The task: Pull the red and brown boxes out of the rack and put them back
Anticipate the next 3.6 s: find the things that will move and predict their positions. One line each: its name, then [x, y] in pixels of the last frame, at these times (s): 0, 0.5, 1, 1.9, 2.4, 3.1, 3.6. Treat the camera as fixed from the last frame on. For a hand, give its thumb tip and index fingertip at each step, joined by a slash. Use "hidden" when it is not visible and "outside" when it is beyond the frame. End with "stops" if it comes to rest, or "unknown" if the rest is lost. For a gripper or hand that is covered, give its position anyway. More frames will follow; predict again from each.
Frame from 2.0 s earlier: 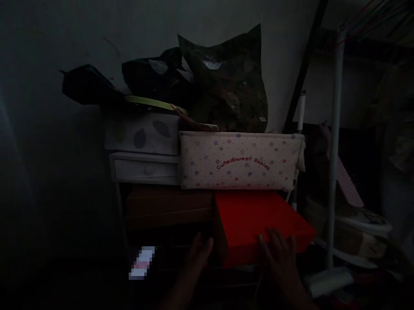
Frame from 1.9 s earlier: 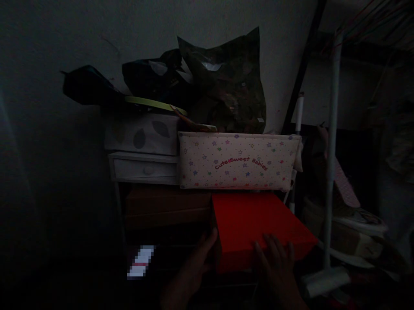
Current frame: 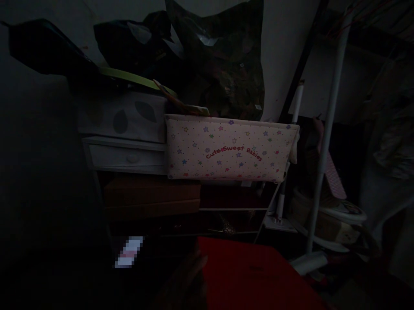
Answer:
red shoe box: [256, 277] [271, 259] [263, 235] [247, 209] [241, 202] [240, 197] [238, 197]
left hand: [192, 283]/[203, 260] [199, 270]/[204, 251] [210, 247]/[209, 237] [207, 211]/[208, 209] [197, 214]/[199, 213] [161, 205]/[158, 203] [156, 218]/[152, 210]

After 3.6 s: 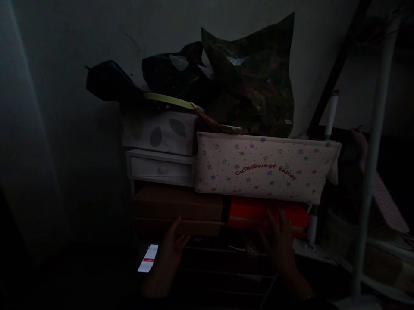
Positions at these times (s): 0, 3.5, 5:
brown cardboard shoe box: [179, 212] [182, 236] [180, 209]
left hand: [182, 230]/[178, 220] [104, 250]/[118, 240] [200, 245]/[195, 237]

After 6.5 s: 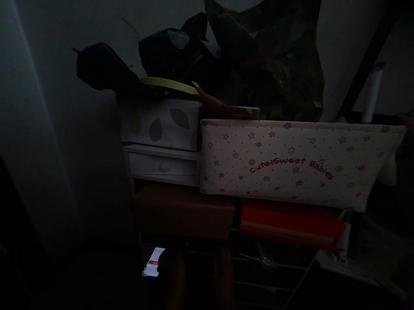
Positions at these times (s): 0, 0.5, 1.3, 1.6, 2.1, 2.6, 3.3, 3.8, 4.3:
gold high-heeled shoe: [263, 255] [263, 255] [263, 255] [263, 255] [263, 255] [264, 255] [246, 243] [243, 241] [240, 243]
right hand: [217, 257]/[213, 247] [198, 246]/[195, 236] unknown

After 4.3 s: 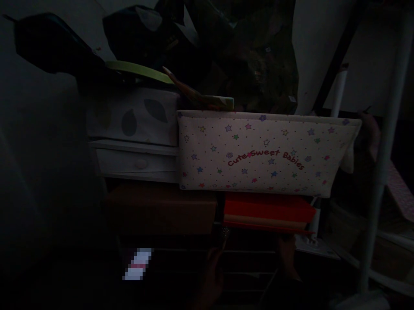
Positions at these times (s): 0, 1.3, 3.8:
gold high-heeled shoe: [224, 236] [226, 236] [225, 246]
left hand: [218, 269]/[223, 248] [239, 279]/[236, 247] unknown
right hand: [276, 227]/[280, 225] [235, 234]/[243, 227] [260, 266]/[263, 236]

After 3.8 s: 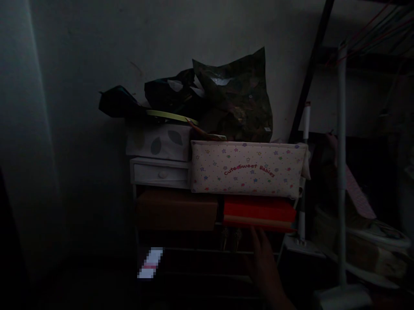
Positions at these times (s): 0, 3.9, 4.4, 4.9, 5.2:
brown cardboard shoe box: [177, 211] [169, 260] [182, 220] [179, 209] [178, 209]

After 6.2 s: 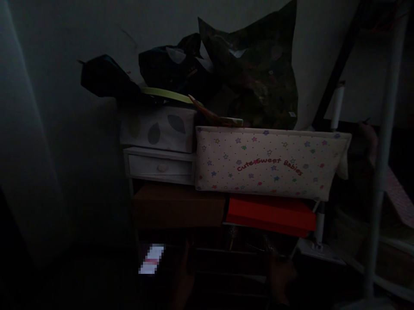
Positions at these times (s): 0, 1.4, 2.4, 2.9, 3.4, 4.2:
left hand: [190, 262]/[187, 241] [186, 274]/[185, 247] [184, 283]/[185, 268] unknown
right hand: [266, 244]/[273, 244] [216, 247]/[207, 233] unknown

